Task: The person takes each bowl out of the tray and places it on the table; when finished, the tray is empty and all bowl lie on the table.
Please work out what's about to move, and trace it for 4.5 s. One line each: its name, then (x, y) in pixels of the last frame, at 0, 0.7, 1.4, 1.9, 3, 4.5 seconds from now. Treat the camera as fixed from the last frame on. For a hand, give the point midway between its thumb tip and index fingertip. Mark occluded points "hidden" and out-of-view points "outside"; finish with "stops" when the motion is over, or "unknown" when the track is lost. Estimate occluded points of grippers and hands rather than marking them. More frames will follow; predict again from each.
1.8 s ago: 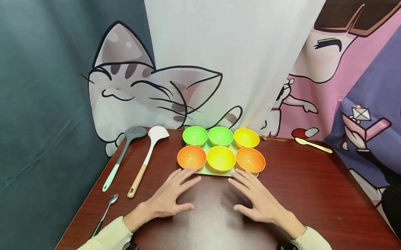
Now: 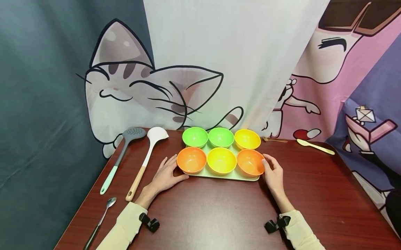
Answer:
yellow bowl: (247, 140) (247, 140) (247, 140) (247, 140) (252, 137) (283, 150)
right hand: (264, 158) (265, 154) (262, 138) (261, 137) (265, 134) (297, 149)

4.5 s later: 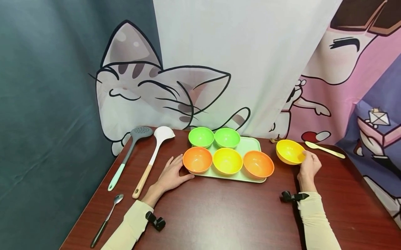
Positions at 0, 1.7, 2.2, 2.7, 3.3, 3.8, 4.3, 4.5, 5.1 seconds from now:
yellow bowl: (291, 152) hidden hidden hidden (351, 167) stops

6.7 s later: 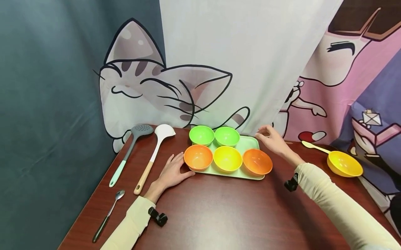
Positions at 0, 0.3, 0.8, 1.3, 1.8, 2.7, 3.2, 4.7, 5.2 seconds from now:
green bowl: (227, 137) (227, 137) (227, 137) (227, 137) (226, 137) (230, 136) (237, 131) (265, 135) (274, 142)
right hand: (258, 132) (249, 129) (240, 128) (237, 129) (234, 133) (239, 132) (247, 127) (277, 135) (286, 142)

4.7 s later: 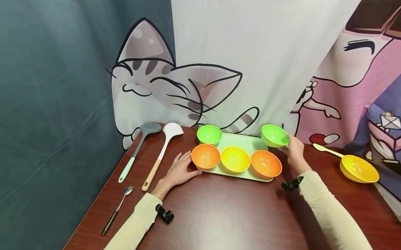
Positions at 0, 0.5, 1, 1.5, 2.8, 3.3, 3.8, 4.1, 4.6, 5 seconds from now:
green bowl: (275, 136) (284, 143) (292, 151) (294, 152) (313, 160) (323, 164) (327, 163) stops
right hand: (287, 136) (297, 144) (306, 155) (308, 157) (331, 166) (341, 172) (346, 173) (346, 173) (347, 175) (344, 177)

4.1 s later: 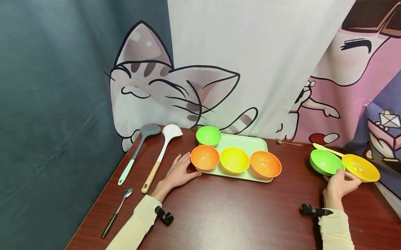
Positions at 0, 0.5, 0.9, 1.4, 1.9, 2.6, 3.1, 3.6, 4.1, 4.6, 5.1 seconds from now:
right hand: (346, 173) (347, 174) (344, 176) (332, 177) (318, 173) (302, 166) (294, 151) (280, 136) (259, 130) (243, 127) (230, 126)

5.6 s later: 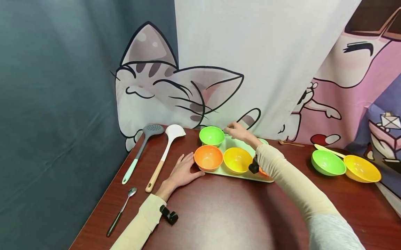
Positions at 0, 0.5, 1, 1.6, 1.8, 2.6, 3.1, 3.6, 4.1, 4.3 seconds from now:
green bowl: (212, 136) (212, 136) (212, 136) (212, 136) (212, 136) (221, 133) (234, 131) (247, 130) (267, 132) (274, 134)
right hand: (225, 128) (220, 132) (221, 133) (221, 134) (221, 133) (229, 127) (241, 123) (255, 123) (275, 127) (282, 130)

